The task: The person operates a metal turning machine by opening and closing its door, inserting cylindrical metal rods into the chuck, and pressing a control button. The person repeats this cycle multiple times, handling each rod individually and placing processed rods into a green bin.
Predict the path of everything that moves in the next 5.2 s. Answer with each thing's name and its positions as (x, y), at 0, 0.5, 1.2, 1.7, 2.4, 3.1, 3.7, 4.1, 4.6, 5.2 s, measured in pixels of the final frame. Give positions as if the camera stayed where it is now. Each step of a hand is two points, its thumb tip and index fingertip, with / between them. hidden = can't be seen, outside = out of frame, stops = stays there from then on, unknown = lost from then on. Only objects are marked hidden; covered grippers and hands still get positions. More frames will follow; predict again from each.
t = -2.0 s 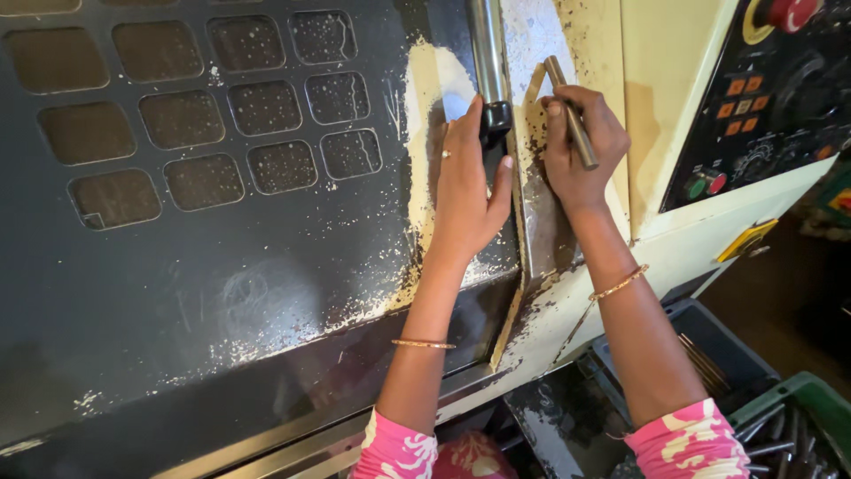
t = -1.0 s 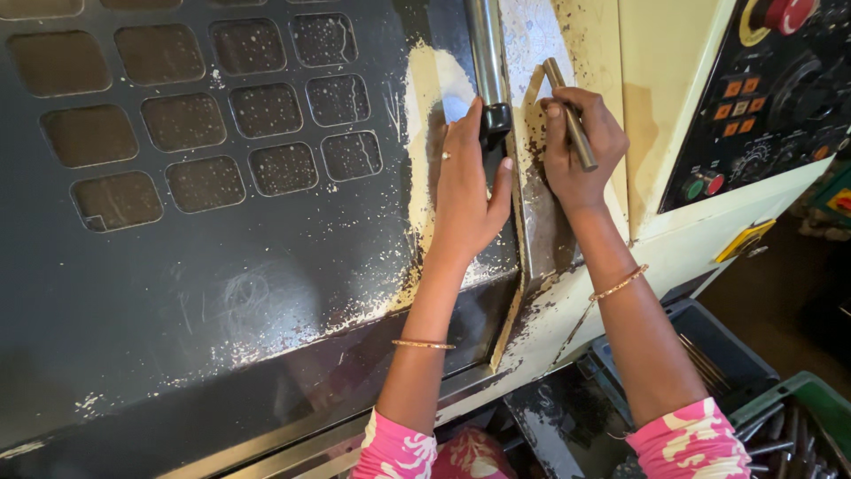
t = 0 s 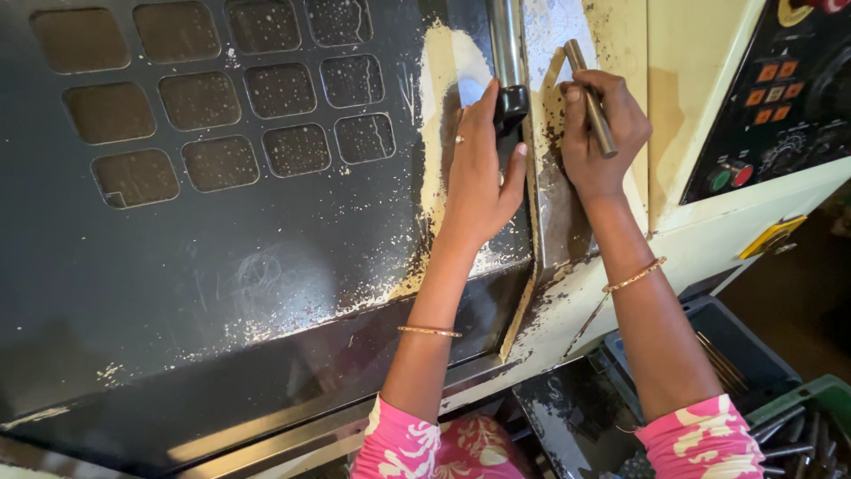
left hand: (521, 144)/(491, 81) (518, 146)/(491, 83) (517, 144)/(487, 83) (518, 147)/(485, 84) (516, 146)/(483, 84) (513, 144)/(486, 84) (525, 117)/(483, 55) (508, 51)/outside (519, 18)/(514, 1) (511, 24)/(507, 24)

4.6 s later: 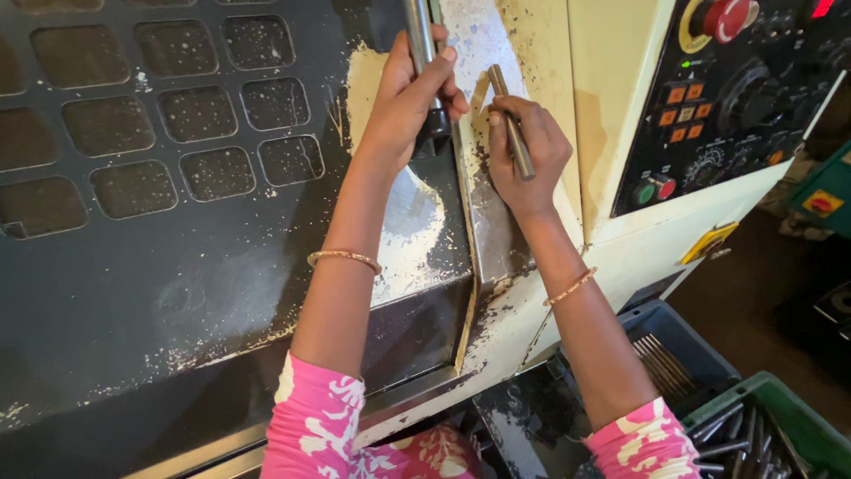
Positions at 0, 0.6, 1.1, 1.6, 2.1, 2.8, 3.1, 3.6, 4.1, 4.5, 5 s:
sliding machine door: (202, 242) (206, 247) (205, 248) (206, 244) (210, 243) (208, 242) (220, 244) (200, 254) (117, 274) (102, 264) (97, 242)
plain metal rod: (512, 122) (509, 120) (509, 120) (510, 120) (510, 120) (512, 120) (513, 118) (521, 122) (491, 175) (305, 229) (236, 186)
left hand: (449, 49)/(445, 34) (444, 55)/(442, 55) (444, 59)/(440, 54) (446, 61)/(441, 57) (447, 62)/(440, 56) (452, 63)/(439, 49) (455, 63)/(436, 42) (443, 77)/(425, 80) (252, 113)/(234, 114) (82, 130)/(66, 117) (42, 148)/outside
right hand: (497, 111)/(501, 101) (496, 106)/(501, 100) (495, 105)/(500, 101) (496, 106)/(501, 100) (497, 105)/(502, 101) (499, 107)/(504, 100) (500, 105)/(505, 97) (513, 121)/(515, 104) (477, 176)/(476, 154) (290, 239)/(283, 238) (238, 204)/(246, 197)

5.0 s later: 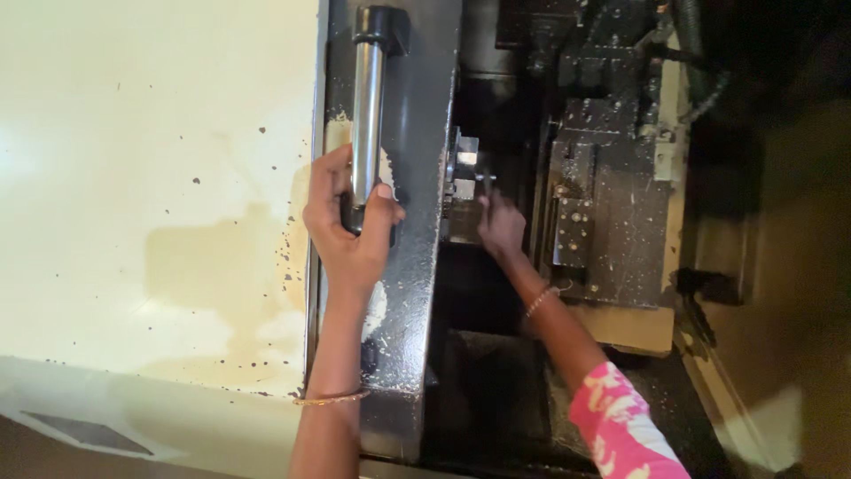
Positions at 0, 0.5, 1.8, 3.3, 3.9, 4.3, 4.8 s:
plain metal rod: (487, 190) (485, 216) hidden (509, 179) (507, 180) stops
metal rod with machined tip: (487, 177) (487, 177) (502, 182) (500, 191) (490, 191) (475, 191) (530, 197)
left hand: (381, 185)/(360, 151) (379, 190)/(357, 158) (375, 191)/(355, 166) (366, 182)/(352, 171) (366, 180)/(351, 171) (368, 184)/(354, 170) (370, 179)/(353, 164)
right hand: (483, 209)/(492, 202) (485, 229)/(490, 206) (524, 164)/(513, 170) (517, 171)/(508, 170) (504, 169)/(496, 171) (489, 168)/(481, 168) (527, 189)/(528, 184)

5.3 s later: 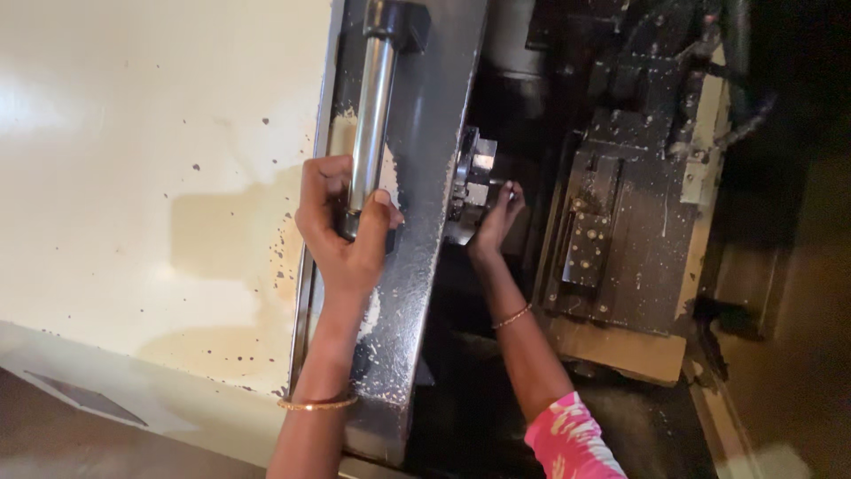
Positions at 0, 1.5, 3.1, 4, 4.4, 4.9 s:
sliding machine door: (379, 246) (377, 234) (357, 197) (457, 253) (492, 286) (492, 286)
metal rod with machined tip: (512, 197) (513, 188) outside outside outside outside
left hand: (377, 188)/(359, 170) (369, 184)/(353, 169) (397, 181)/(391, 178) (826, 279)/(766, 195) outside/(849, 216) outside
right hand: (508, 184)/(515, 182) (498, 179)/(501, 179) outside outside outside outside

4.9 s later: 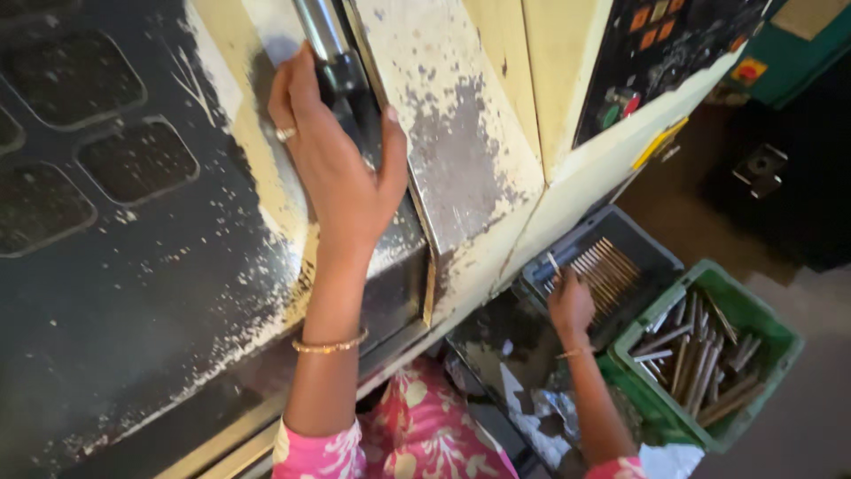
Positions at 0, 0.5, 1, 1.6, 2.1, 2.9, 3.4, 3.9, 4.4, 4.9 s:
metal rod with machined tip: (556, 269) (554, 272) (562, 269) (551, 356) (498, 378) (498, 380) (530, 369) (587, 287) (585, 293) (592, 291)
small dark metal gauge: hidden hidden (490, 324) (483, 363) (480, 363) (476, 367) (449, 373) (448, 380) (463, 379) (507, 356)
left hand: (381, 104)/(299, 53) (529, 361)/(540, 337) (509, 358)/(512, 327) (470, 345)/(481, 355) (461, 345)/(477, 360) (459, 347)/(472, 358) (435, 354)/(439, 355) (433, 353)/(435, 357) (447, 355)/(453, 358) (510, 365)/(506, 350)
right hand: (556, 277)/(559, 270) (556, 278)/(559, 272) (563, 277)/(567, 271) (555, 362)/(551, 353) (504, 377)/(500, 371) (507, 375)/(499, 377) (521, 362)/(517, 371) (585, 290)/(584, 281) (583, 307)/(570, 286) (662, 311)/(664, 292)

